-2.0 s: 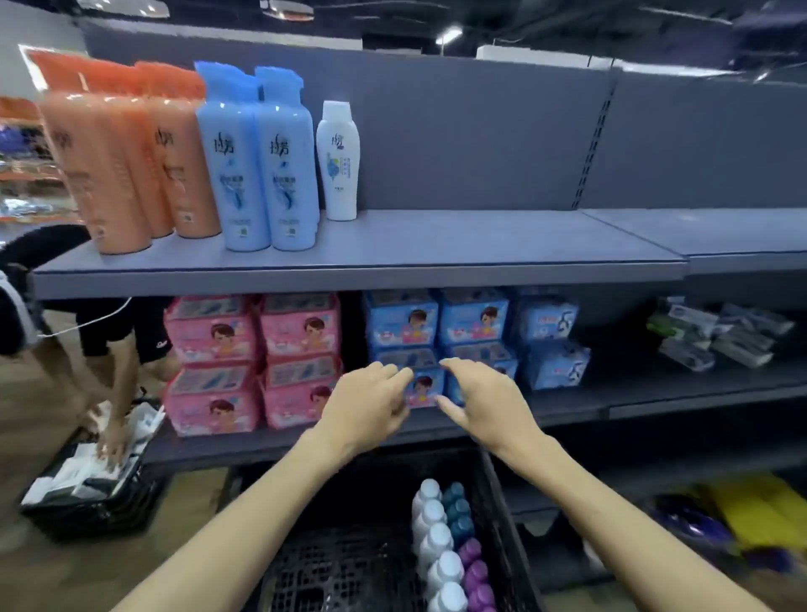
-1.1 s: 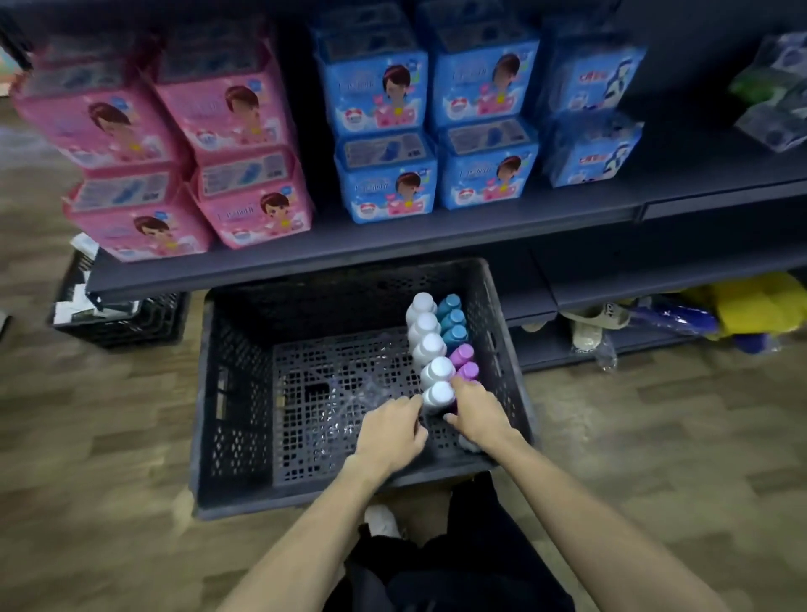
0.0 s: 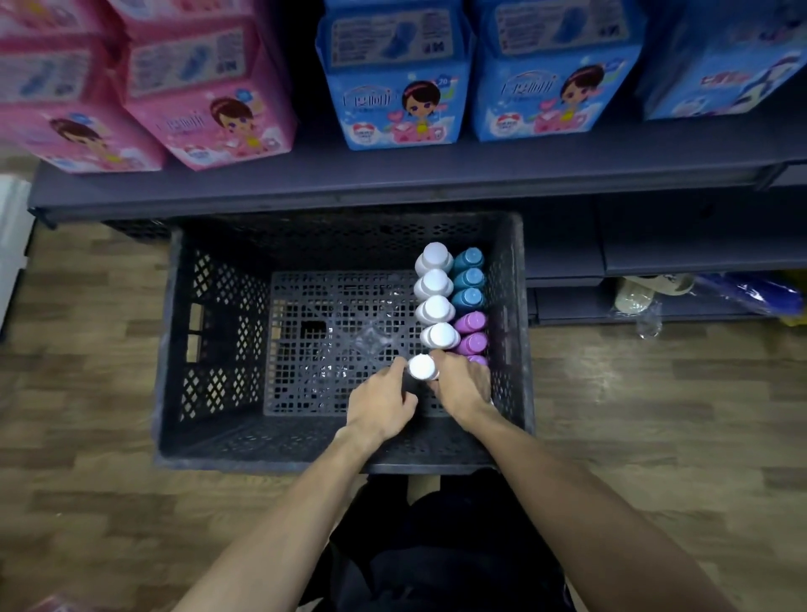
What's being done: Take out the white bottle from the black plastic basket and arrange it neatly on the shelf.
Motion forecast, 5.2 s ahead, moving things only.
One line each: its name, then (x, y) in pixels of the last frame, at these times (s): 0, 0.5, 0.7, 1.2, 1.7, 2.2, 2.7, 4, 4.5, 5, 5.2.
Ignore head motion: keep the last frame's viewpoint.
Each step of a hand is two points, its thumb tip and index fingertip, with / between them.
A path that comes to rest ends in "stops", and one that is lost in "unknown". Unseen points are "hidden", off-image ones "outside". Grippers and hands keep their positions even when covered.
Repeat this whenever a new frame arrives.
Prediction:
white shampoo bottle: (421, 370) (422, 364) (416, 347) (372, 244) outside hidden hidden outside outside outside outside
left hand: (410, 390)/(404, 367) (389, 376)/(385, 352) (382, 360)/(376, 337) (333, 279)/(337, 244) outside unknown
right hand: (434, 374)/(435, 366) (420, 375)/(432, 352) (413, 355)/(428, 327) (360, 261)/(381, 215) unknown

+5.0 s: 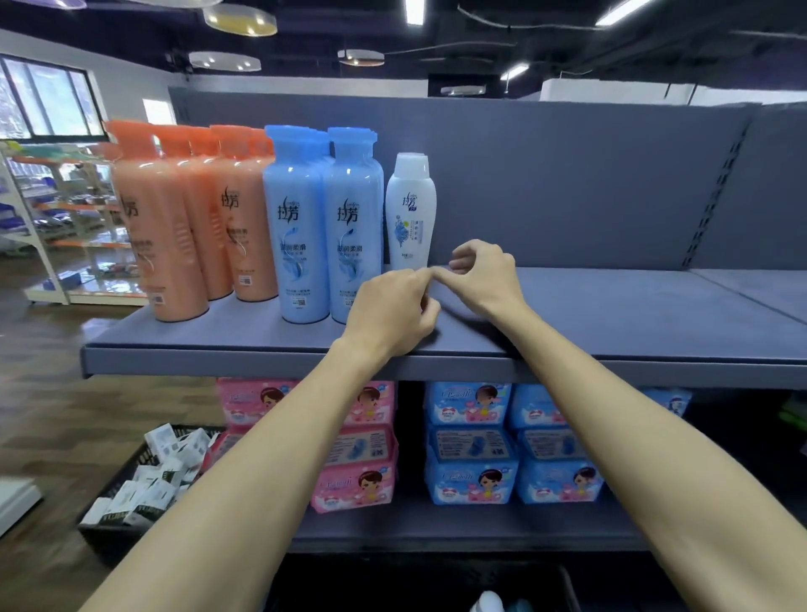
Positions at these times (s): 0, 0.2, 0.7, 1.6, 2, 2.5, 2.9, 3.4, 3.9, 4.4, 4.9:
white shampoo bottle: outside outside outside outside outside outside outside outside outside (483, 606) (477, 544)
left hand: (427, 296)/(419, 295) (431, 296)/(417, 296) (442, 501)/(451, 474) outside outside outside outside outside outside outside/(444, 582) (434, 555)/(439, 517)
right hand: (429, 270)/(453, 261) (461, 279)/(482, 262) (513, 519)/(524, 455) outside outside outside outside outside outside (479, 611)/(492, 563) (474, 546)/(486, 496)

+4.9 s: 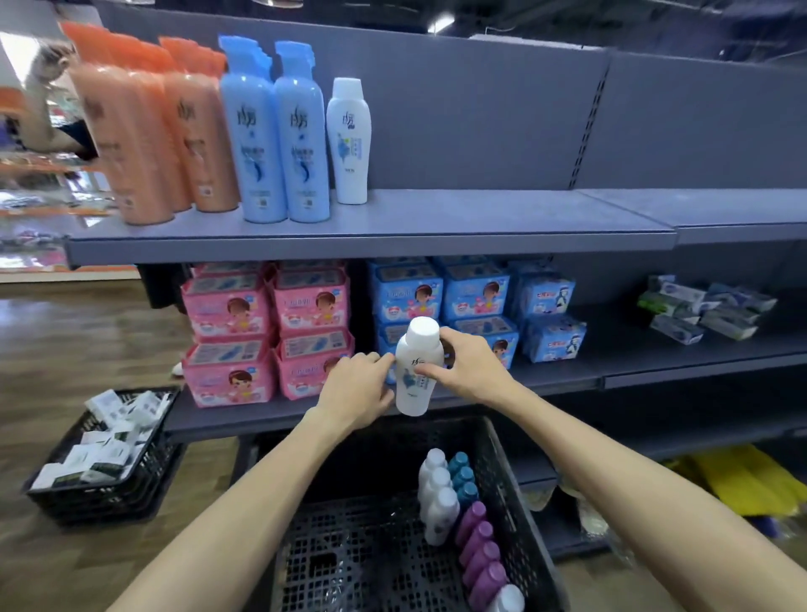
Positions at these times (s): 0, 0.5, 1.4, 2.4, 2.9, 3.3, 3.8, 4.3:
white shampoo bottle: (417, 366) (411, 290) (393, 165) (360, 156) (356, 155) (355, 155) (351, 163) (351, 163)
left hand: (388, 384)/(390, 362) (379, 303)/(381, 281) (359, 190)/(364, 168) (344, 201)/(335, 203) (342, 202)/(335, 204) (342, 204)/(334, 205) (338, 206)/(332, 205) (355, 213)/(346, 204)
right hand: (416, 367)/(423, 340) (410, 282)/(415, 257) (387, 163)/(400, 141) (360, 206)/(372, 185) (354, 208)/(363, 189) (353, 206)/(365, 190) (362, 202)/(380, 182) (409, 208)/(421, 179)

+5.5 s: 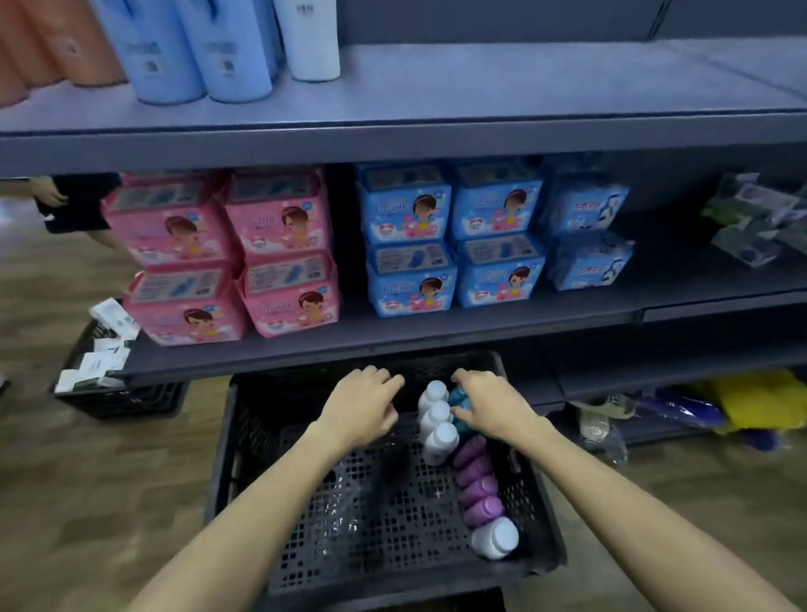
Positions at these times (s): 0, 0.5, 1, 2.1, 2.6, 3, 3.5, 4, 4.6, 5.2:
white shampoo bottle: (440, 443) (440, 443) (435, 451) (421, 392) (381, 282) (354, 39) outside outside outside outside
left hand: (384, 414)/(388, 394) (397, 449)/(400, 426) (399, 471)/(399, 449) (368, 396)/(371, 371) (328, 292)/(334, 260) (268, 93)/(280, 29) (245, 19)/outside (268, 86)/(270, 56) (277, 67)/(262, 57) (279, 76)/(266, 63)
right hand: (453, 409)/(458, 384) (448, 446)/(449, 422) (455, 457)/(442, 437) (415, 400)/(429, 366) (372, 272)/(391, 235) outside outside (328, 94)/(369, 40) (309, 83)/(337, 45) (305, 81)/(337, 55)

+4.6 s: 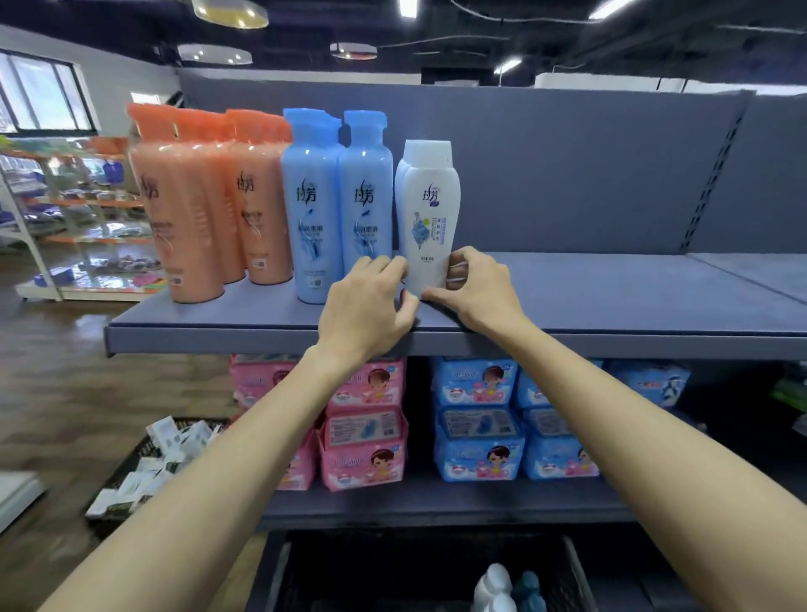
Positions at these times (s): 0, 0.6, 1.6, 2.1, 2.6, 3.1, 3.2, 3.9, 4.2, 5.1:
left hand: (406, 290)/(395, 282) (406, 295)/(397, 285) (467, 430)/(466, 404) (482, 557)/(484, 530) outside outside outside outside outside outside
right hand: (422, 295)/(443, 270) (419, 294)/(441, 275) (519, 409)/(517, 358) (540, 574)/(534, 523) outside outside outside outside outside outside

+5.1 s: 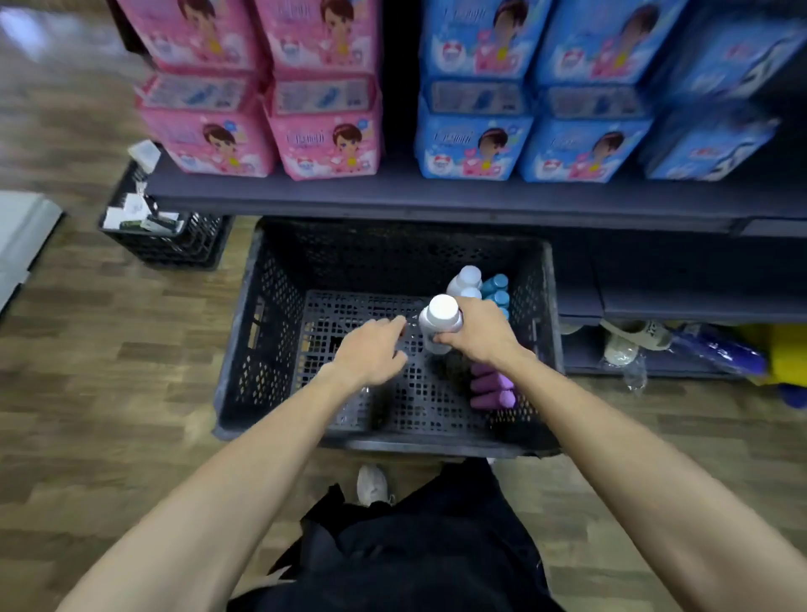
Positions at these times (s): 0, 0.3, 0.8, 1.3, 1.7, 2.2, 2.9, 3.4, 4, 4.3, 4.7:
white shampoo bottle: (439, 324) (439, 277) (421, 162) (403, 85) (383, 29) hidden hidden outside outside outside outside
left hand: (404, 345)/(399, 331) (384, 293)/(391, 267) (362, 161)/(377, 131) (344, 88)/(361, 55) (326, 31)/outside outside outside outside outside outside outside
right hand: (438, 337)/(443, 314) (425, 287)/(443, 263) (414, 168)/(442, 130) (409, 101)/(433, 62) (410, 51)/(424, 5) outside outside outside outside outside outside

